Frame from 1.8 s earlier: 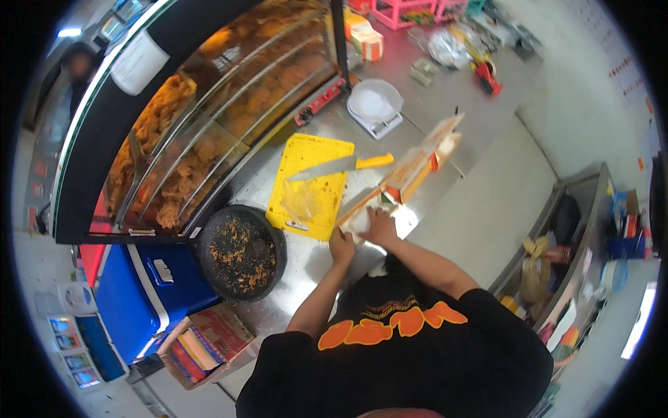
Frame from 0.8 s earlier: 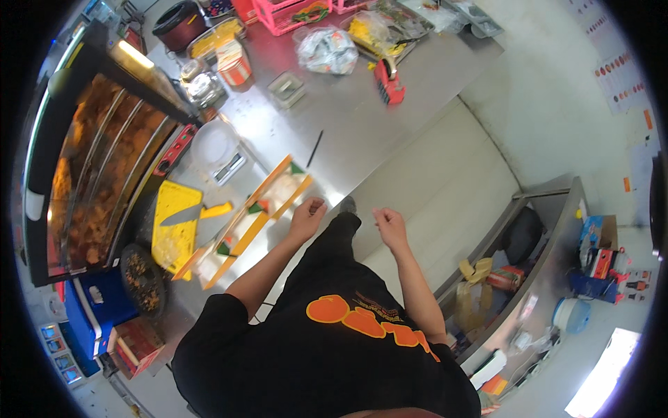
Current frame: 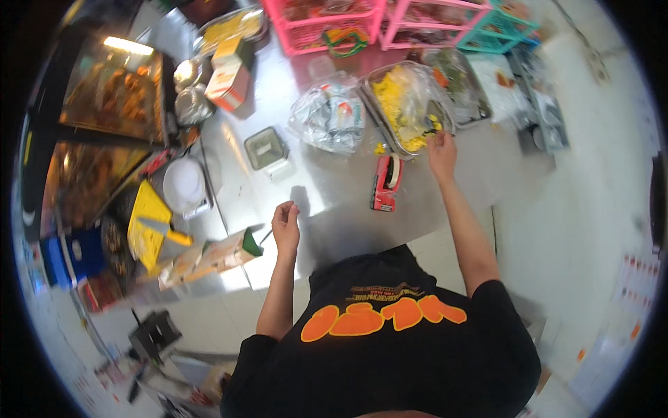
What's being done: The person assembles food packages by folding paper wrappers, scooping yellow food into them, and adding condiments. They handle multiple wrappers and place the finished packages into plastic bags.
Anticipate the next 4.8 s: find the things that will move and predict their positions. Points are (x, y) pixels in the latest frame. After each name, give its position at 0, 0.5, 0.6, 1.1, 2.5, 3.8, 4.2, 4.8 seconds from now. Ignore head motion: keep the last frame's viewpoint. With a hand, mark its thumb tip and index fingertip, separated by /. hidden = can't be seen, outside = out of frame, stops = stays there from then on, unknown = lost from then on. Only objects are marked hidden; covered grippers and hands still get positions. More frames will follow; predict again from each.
red tape dispenser: (386, 183) (390, 182) (393, 180) (408, 171) hidden (328, 172) stops
clear plastic cover sheet: (417, 99) (469, 90) (486, 98) (435, 99) hidden hidden hidden hidden
left hand: (295, 208)/(295, 205) (385, 172)/(380, 169) (412, 148)/(407, 146) (397, 137)/(394, 137) (405, 159)/(396, 157) (325, 198)/(302, 205) (389, 164)/(366, 163) (394, 109)/(393, 97)
right hand: (428, 137)/(436, 136) (441, 108)/(440, 111) (447, 120)/(447, 122) (427, 93)/(429, 89) (542, 114)/(549, 114) (290, 270)/(271, 255) (364, 249)/(349, 241) (411, 109)/(404, 90)

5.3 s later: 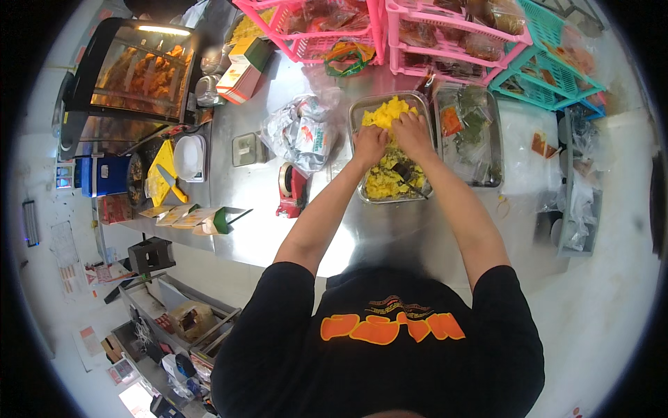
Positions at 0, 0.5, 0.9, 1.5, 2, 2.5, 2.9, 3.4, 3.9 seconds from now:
black plastic scoop: (404, 173) (404, 173) (404, 173) (400, 153) (403, 148) (390, 137) (391, 144) (399, 142) (399, 142)
left hand: (385, 134)/(384, 140) (350, 136)/(351, 143) (338, 139)/(342, 144) (353, 151)/(349, 153) (353, 150)/(357, 157) (355, 152)/(358, 158) (351, 155)/(354, 161) (347, 155)/(349, 163) (346, 156)/(348, 163)
right hand: (398, 129)/(397, 128) (447, 112)/(447, 113) (473, 135)/(478, 132) (418, 169)/(416, 161) (417, 167)/(414, 149) (399, 157)/(400, 130) (405, 152)/(412, 128) (584, 63)/(588, 59) (568, 58)/(572, 54)

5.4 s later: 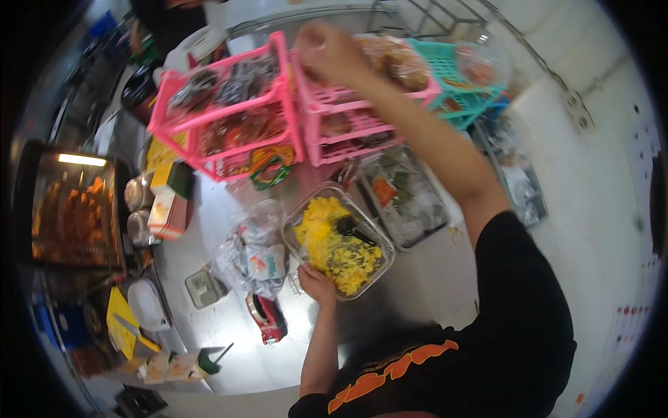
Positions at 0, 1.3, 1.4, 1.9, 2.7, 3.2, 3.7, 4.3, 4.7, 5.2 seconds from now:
black plastic scoop: (348, 227) (348, 219) (345, 220) (341, 214) (325, 245) (340, 246) (337, 266) (368, 267) (353, 277) (222, 372)
orange paper rice box: (190, 365) (190, 365) (190, 365) (190, 365) (190, 365) (190, 365) (190, 365) (190, 365) (190, 365) (197, 345)
left hand: (308, 264)/(313, 267) (309, 253)/(312, 257) (309, 252)/(312, 257) (311, 252)/(313, 256) (309, 252)/(312, 255) (308, 252)/(312, 255) (325, 267)/(325, 263) (326, 277)/(325, 274) (268, 362)/(268, 358) (186, 354)/(184, 354)
right hand: (306, 48)/(310, 43) (366, 231)/(366, 223) (363, 228)/(360, 218) (348, 223)/(346, 204) (342, 251)/(330, 235) (354, 251)/(346, 235) (350, 272)/(344, 254) (370, 263)/(368, 259) (370, 275)/(376, 276) (235, 371)/(231, 366)

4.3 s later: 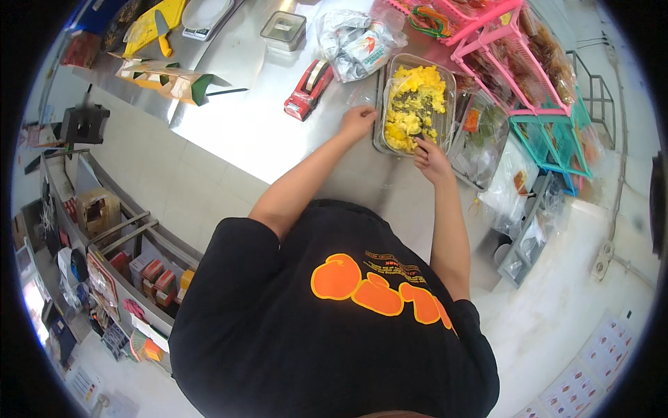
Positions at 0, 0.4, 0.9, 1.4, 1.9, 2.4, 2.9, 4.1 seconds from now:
black plastic scoop: (416, 138) (412, 125) (216, 101) (187, 75) (192, 74) (407, 128) (429, 95) (397, 113)
orange paper rice box: (188, 86) (188, 86) (202, 79) (200, 71) (199, 76) (186, 74) stops
left hand: (376, 115)/(375, 114) (254, 132)/(256, 131) (180, 82)/(177, 83) (180, 86)/(183, 89) (177, 90)/(181, 91) (291, 121)/(292, 111) (382, 113)/(381, 88) (383, 112)/(385, 88)
right hand: (419, 138)/(417, 136) (417, 142)/(420, 147) (223, 107)/(220, 105) (197, 84)/(194, 67) (201, 88)/(201, 69) (399, 141)/(412, 139) (419, 105)/(435, 98) (397, 126)/(406, 114)

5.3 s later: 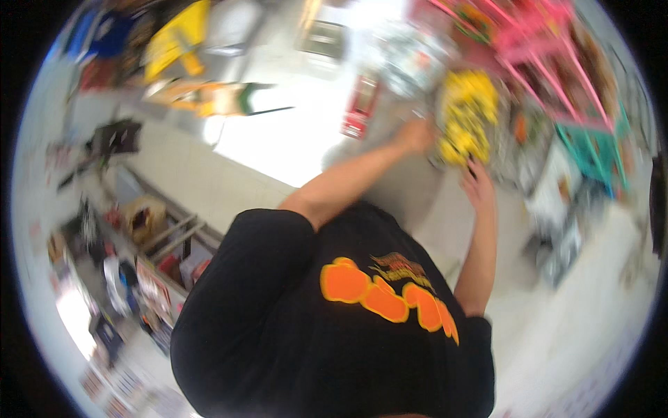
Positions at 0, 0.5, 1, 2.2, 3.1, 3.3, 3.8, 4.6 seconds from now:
black plastic scoop: (468, 159) (328, 105) (189, 109) (197, 82) (200, 75) (192, 76) (334, 75) (483, 110)
orange paper rice box: (187, 96) (187, 96) (208, 82) (210, 77) (210, 74) (204, 80) (187, 80) (187, 80)
left hand: (435, 134)/(431, 125) (186, 114)/(187, 115) (193, 87)/(188, 84) (187, 88)/(188, 87) (186, 88)/(190, 86) (182, 88)/(181, 82) (215, 126)/(214, 121) (437, 132)/(438, 99)
right hand: (470, 161)/(470, 159) (334, 123)/(329, 110) (192, 111)/(194, 109) (203, 90)/(206, 75) (206, 81)/(207, 67) (194, 84)/(203, 76) (335, 99)/(328, 97) (473, 116)/(489, 115)

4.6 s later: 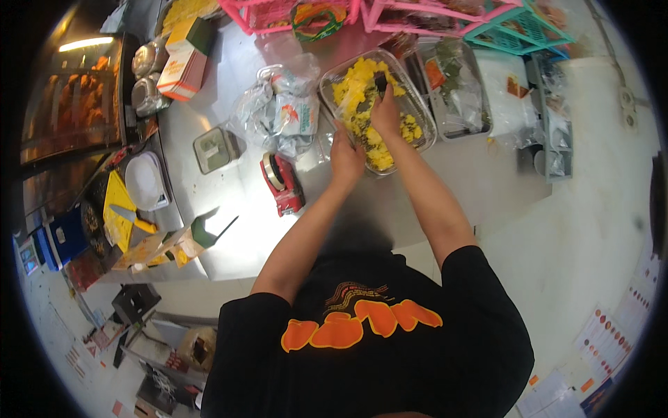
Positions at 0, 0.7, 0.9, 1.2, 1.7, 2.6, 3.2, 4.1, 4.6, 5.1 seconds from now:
black plastic scoop: (381, 84) (400, 104) (391, 105) (362, 108) (400, 104) (372, 132) (384, 124) (376, 150) (405, 134) (386, 150)
right hand: (376, 98)/(390, 83) (405, 118)/(409, 100) (395, 119)/(397, 101) (382, 116)/(370, 99) (406, 117)/(409, 100) (379, 148)/(384, 131) (393, 144)/(397, 126) (382, 165)/(387, 147) (407, 148)/(411, 129) (393, 159)/(392, 151)

